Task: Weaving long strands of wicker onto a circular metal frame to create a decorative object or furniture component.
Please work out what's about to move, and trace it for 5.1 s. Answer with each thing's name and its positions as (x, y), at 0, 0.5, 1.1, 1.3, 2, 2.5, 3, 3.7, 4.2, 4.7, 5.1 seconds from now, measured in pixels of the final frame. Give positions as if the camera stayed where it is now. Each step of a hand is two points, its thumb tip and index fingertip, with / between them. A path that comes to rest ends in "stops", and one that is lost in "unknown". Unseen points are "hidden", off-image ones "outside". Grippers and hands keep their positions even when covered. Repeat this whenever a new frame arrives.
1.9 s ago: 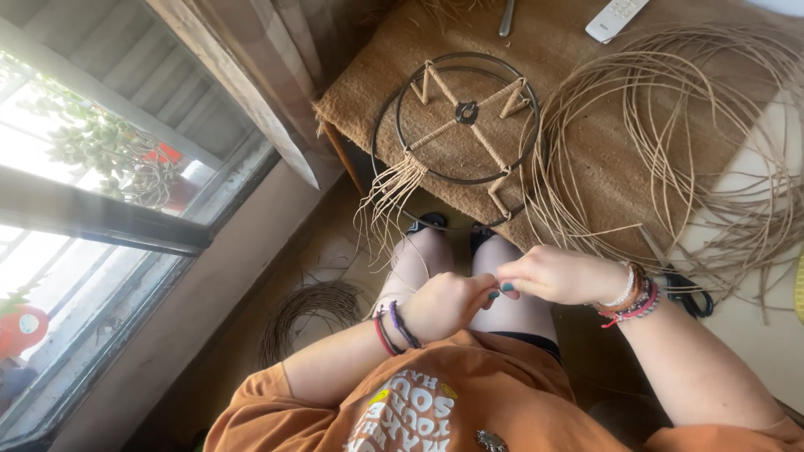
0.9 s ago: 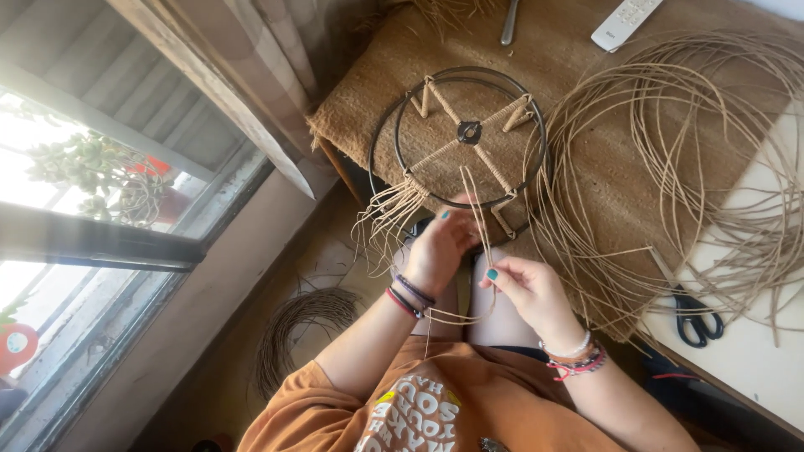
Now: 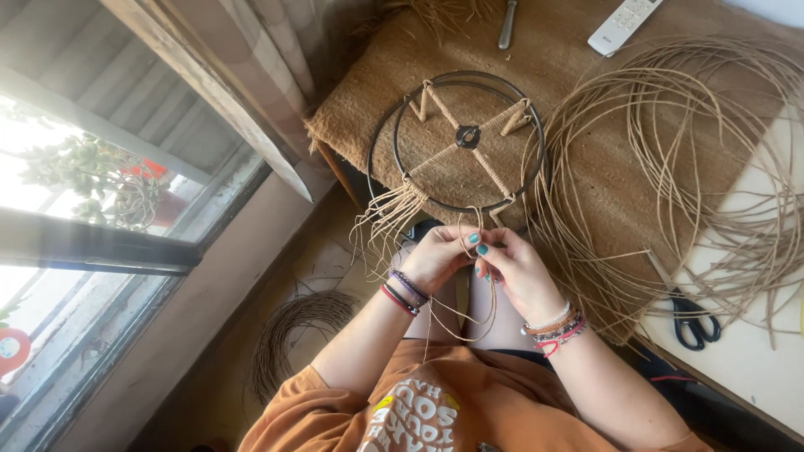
thin tan wicker strand: (485, 257) (498, 253) (467, 251) (473, 259) (440, 272) (414, 250) (414, 252) (405, 258) (417, 251) (389, 243) (393, 236)
circular metal frame: (467, 137) (467, 137) (467, 137) (467, 137) (467, 137) (453, 130) (446, 124) (449, 130) (449, 130) (452, 132) (444, 136)
left hand: (484, 236)/(488, 237) (473, 222)/(472, 226) (469, 211)/(468, 215) (464, 211)/(462, 214) (435, 227)/(443, 229) (411, 247)/(430, 252) (411, 255)/(428, 260) (400, 260)/(413, 274) (415, 259)/(425, 255) (384, 246)/(398, 248) (389, 238)/(401, 240)
right hand: (478, 243)/(481, 240) (514, 243)/(488, 209) (468, 281)/(476, 285) (512, 307)/(482, 303) (493, 282)/(480, 279) (438, 181)/(433, 173) (418, 198)/(434, 176) (437, 201)/(434, 188) (426, 204)/(429, 189) (443, 202)/(447, 204) (438, 210)/(433, 201)

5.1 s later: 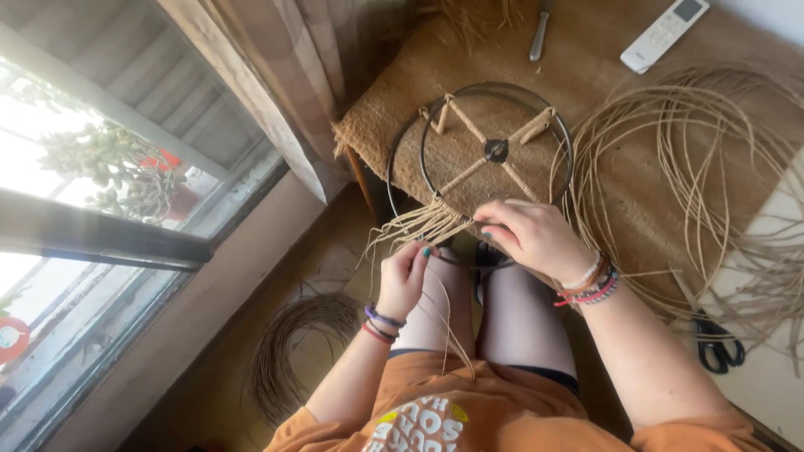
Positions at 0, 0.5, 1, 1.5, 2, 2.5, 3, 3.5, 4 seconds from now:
thin tan wicker strand: (430, 249) (452, 238) (454, 231) (457, 228) (457, 225) (432, 238) (445, 219) (426, 216) (448, 215)
circular metal frame: (496, 152) (500, 148) (501, 145) (511, 139) (507, 139) (510, 141) (516, 142) (506, 137) (509, 134)
left hand: (425, 250)/(438, 253) (457, 227)/(476, 239) (460, 221)/(466, 243) (463, 217)/(474, 227) (466, 216)/(467, 237) (425, 237)/(440, 252) (437, 221)/(447, 218) (440, 215)/(436, 208) (467, 235)/(438, 185)
right hand: (483, 228)/(478, 217) (502, 222)/(474, 209) (499, 218)/(474, 208) (506, 212)/(481, 201) (506, 213)/(479, 201) (510, 224)/(498, 206) (593, 269)/(584, 257) (467, 209)/(471, 202) (465, 209)/(471, 202)

